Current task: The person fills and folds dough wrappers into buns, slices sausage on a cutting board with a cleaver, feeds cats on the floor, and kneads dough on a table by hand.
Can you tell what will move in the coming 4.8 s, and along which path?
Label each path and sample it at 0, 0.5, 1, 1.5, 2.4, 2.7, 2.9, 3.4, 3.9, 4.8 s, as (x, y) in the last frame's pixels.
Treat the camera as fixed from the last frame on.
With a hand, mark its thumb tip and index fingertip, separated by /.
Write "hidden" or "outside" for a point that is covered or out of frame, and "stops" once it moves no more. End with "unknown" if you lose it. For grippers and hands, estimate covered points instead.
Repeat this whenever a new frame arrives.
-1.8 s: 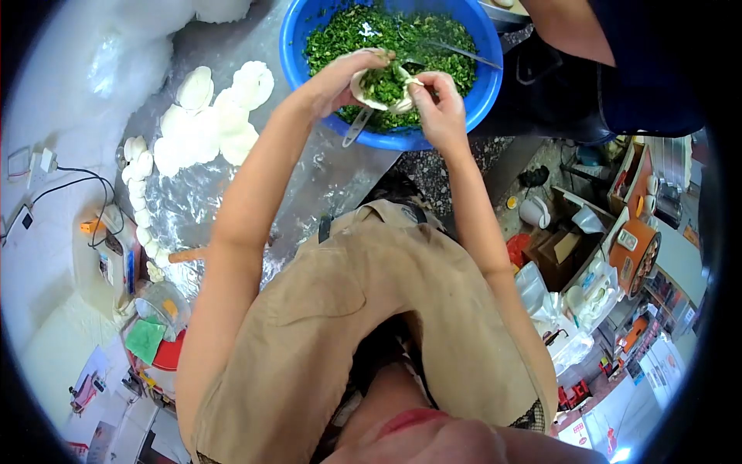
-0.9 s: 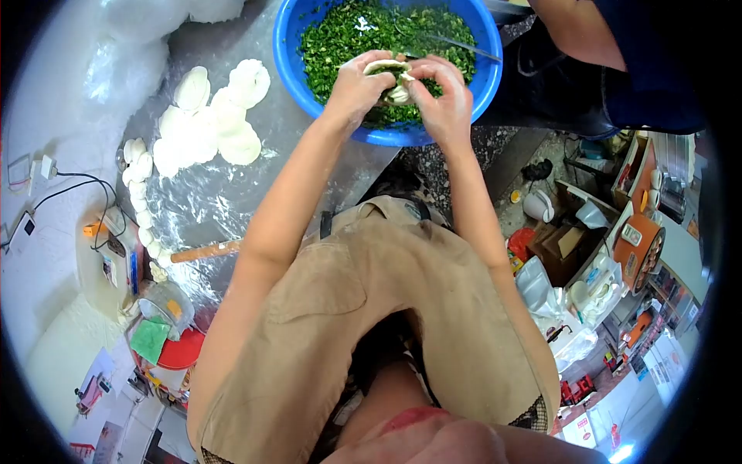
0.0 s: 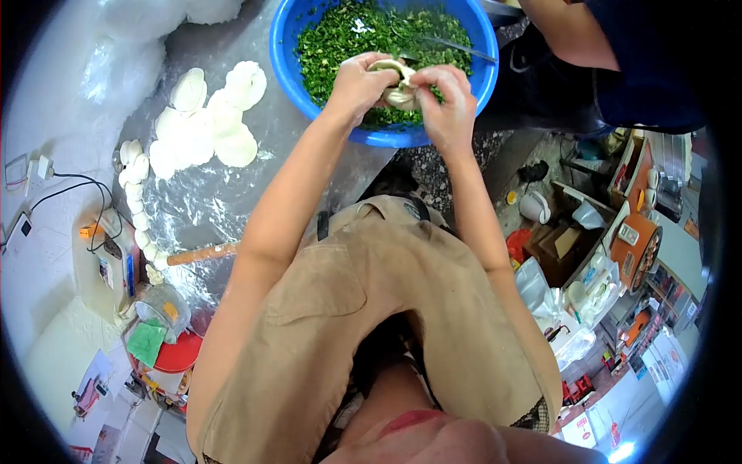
dough bun with green filling: (397, 85) (397, 79) (396, 82) (396, 92) (419, 87) (386, 107) (369, 127) (272, 200) (246, 243) (277, 257)
left hand: (397, 71)/(401, 61) (393, 74)/(400, 58) (392, 72)/(395, 59) (383, 63)/(405, 67) (370, 70)/(388, 47) (377, 74)/(403, 75) (359, 89)/(384, 92) (232, 174)/(272, 158) (220, 218)/(247, 209) (274, 227)/(302, 229)
right hand: (419, 87)/(418, 82) (415, 84)/(417, 79) (421, 78)/(426, 62) (412, 85)/(418, 74) (445, 89)/(441, 80) (406, 104)/(414, 98) (389, 123)/(390, 117) (295, 206)/(284, 199) (266, 246)/(240, 247) (287, 268)/(275, 261)

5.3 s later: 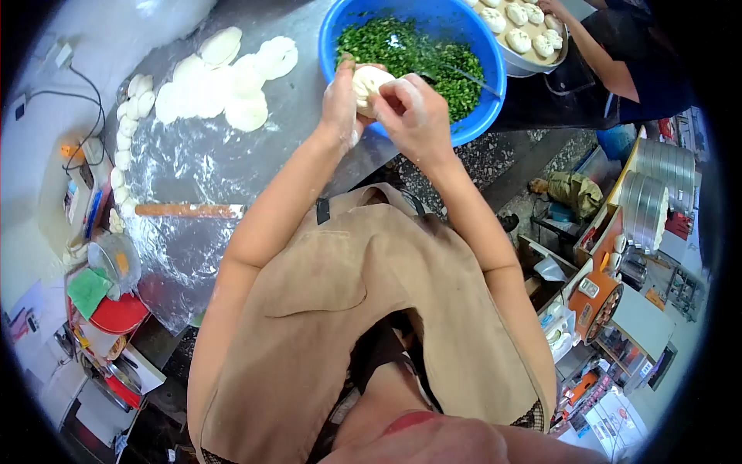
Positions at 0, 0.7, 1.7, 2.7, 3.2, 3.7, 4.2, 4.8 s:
dough bun with green filling: (372, 90) (505, 33) (479, 27) (380, 68) (325, 118) (375, 156) (462, 116) (472, 82)
left hand: (342, 58)/(381, 66) (451, 23)/(467, 48) (422, 24)/(448, 40) (341, 51)/(384, 58) (292, 78)/(348, 71) (331, 99)/(382, 99) (389, 64)/(434, 75) (404, 46)/(441, 57)
right hand: (376, 97)/(389, 91) (471, 72)/(479, 62) (456, 55)/(459, 18) (353, 111)/(356, 69) (306, 146)/(310, 90) (357, 180)/(342, 136) (416, 143)/(409, 101) (427, 119)/(419, 76)

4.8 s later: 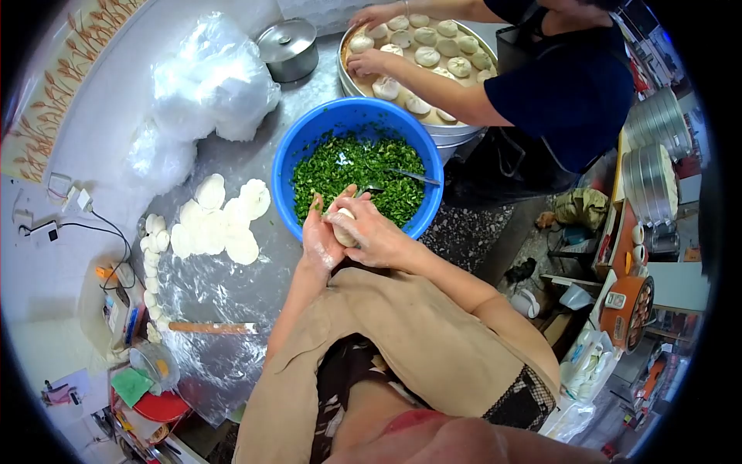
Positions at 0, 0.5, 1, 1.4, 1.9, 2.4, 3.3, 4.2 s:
dough bun with green filling: (345, 227) (338, 222) (338, 213) (331, 207) (456, 101) (424, 119) (424, 119) hidden
metal ladle with white handle: (359, 196) (359, 196) (359, 196) (359, 196) (359, 196) (359, 196) (332, 213) (344, 202)
long steel serving spoon: (412, 176) (412, 176) (412, 176) (412, 176) (412, 176) (412, 176) (399, 178) (382, 215)
left hand: (316, 194)/(352, 187) (311, 195)/(348, 185) (312, 192)/(348, 183) (306, 189)/(342, 180) (267, 207)/(289, 193) (263, 222)/(268, 217) (312, 240)/(310, 238) (341, 253)/(347, 251)
right hand: (349, 248)/(329, 220) (338, 244)/(326, 217) (338, 238)/(327, 208) (334, 231)/(322, 203) (451, 107)/(470, 97) (454, 126)/(465, 126) (428, 204)/(420, 206) (341, 217)/(335, 220)

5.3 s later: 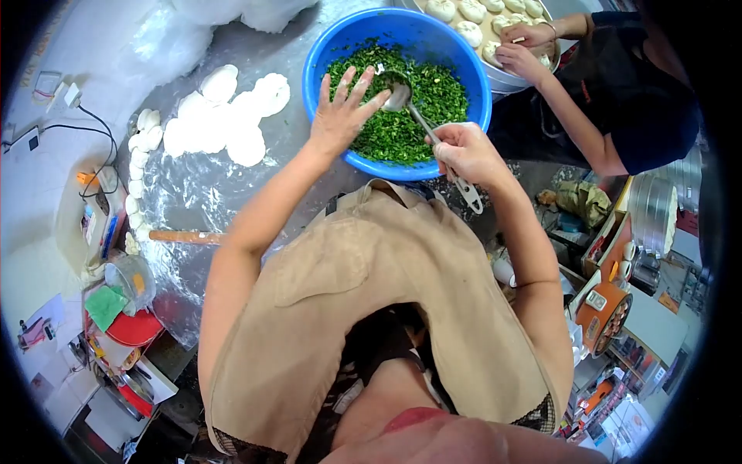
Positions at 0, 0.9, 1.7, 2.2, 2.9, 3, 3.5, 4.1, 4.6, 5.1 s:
metal ladle with white handle: (428, 131) (436, 122) (439, 99) (447, 127) (455, 110) (440, 113) (441, 112) (419, 115) (434, 107) (432, 110)
left hand: (353, 107)/(388, 94) (374, 90)/(384, 82) (365, 117)/(388, 92) (387, 106)/(412, 84) (340, 65)/(392, 85) (340, 68)/(394, 89) (321, 70)/(380, 93) (345, 86)/(393, 108) (352, 91)/(404, 116) (373, 112)/(374, 101)
right hand: (439, 152)/(430, 149) (448, 139)/(450, 138) (454, 140)/(455, 121) (467, 160)/(465, 142) (467, 150)/(469, 130) (453, 150)/(454, 132) (459, 141)/(457, 125) (451, 138)/(442, 125) (465, 132)/(459, 119) (457, 136)/(454, 120)

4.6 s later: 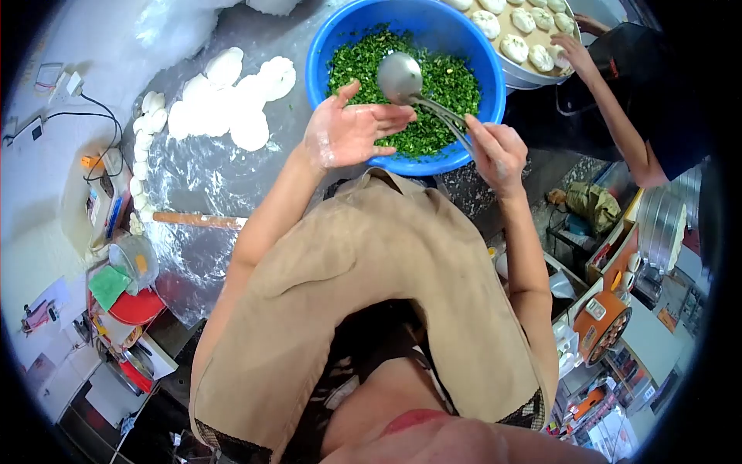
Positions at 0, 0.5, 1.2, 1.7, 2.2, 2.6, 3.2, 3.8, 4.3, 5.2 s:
metal ladle with white handle: (438, 108) (435, 110) (436, 166) (422, 175) (477, 53) hidden hidden hidden hidden hidden
blue basin of chopped greens: (406, 85) (406, 85) (406, 85) (397, 87) (361, 100) (380, 79) hidden hidden hidden (303, 325)
left hand: (354, 82)/(409, 110) (378, 103)/(379, 92) (352, 128)/(360, 105) (297, 116)/(333, 111) (268, 152)/(299, 136) (273, 153)/(294, 147) (235, 340)/(227, 324) (261, 409)/(255, 404) (286, 449)/(278, 446) (276, 459)/(275, 460)
right hand: (474, 132)/(468, 118) (465, 135)/(462, 118) (453, 197)/(448, 173) (437, 214)/(435, 194) (491, 94)/(494, 80) (443, 16)/(445, 25) (227, 348)/(216, 347) (215, 365)/(217, 361) (280, 455)/(281, 457) (271, 458)/(274, 460)

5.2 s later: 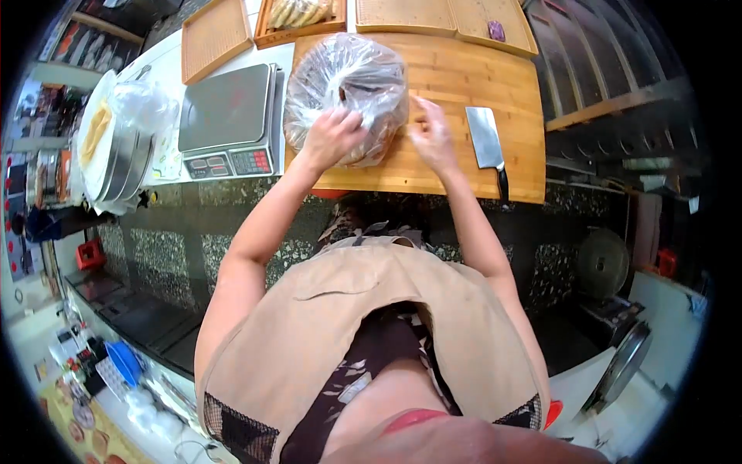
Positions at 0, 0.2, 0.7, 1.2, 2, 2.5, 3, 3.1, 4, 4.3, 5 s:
long brown sausage: hidden hidden hidden (363, 72) (414, 108) (424, 114) (426, 116) (430, 116) (433, 110) stops
cleaver with black handle: (488, 148) (488, 148) (488, 148) (488, 148) (488, 148) (510, 140) (496, 123) (496, 124) (484, 119) (481, 106) (480, 101)
left hand: (356, 130)/(358, 131) (332, 154)/(333, 151) (344, 207)/(348, 198) (296, 91)/(293, 76) (438, 96)/(437, 89) (450, 111)/(454, 100) (456, 126)/(466, 112) (463, 124)/(470, 115) stops
right hand: (411, 122)/(414, 104) (353, 140)/(347, 128) (338, 40)/(348, 23) (402, 57)/(392, 43) (485, 97)/(483, 91) (521, 160)/(524, 151) (498, 145)/(505, 137) (498, 147)/(505, 139) (489, 142)/(491, 141) (487, 133)/(489, 130) (484, 121)/(488, 123)

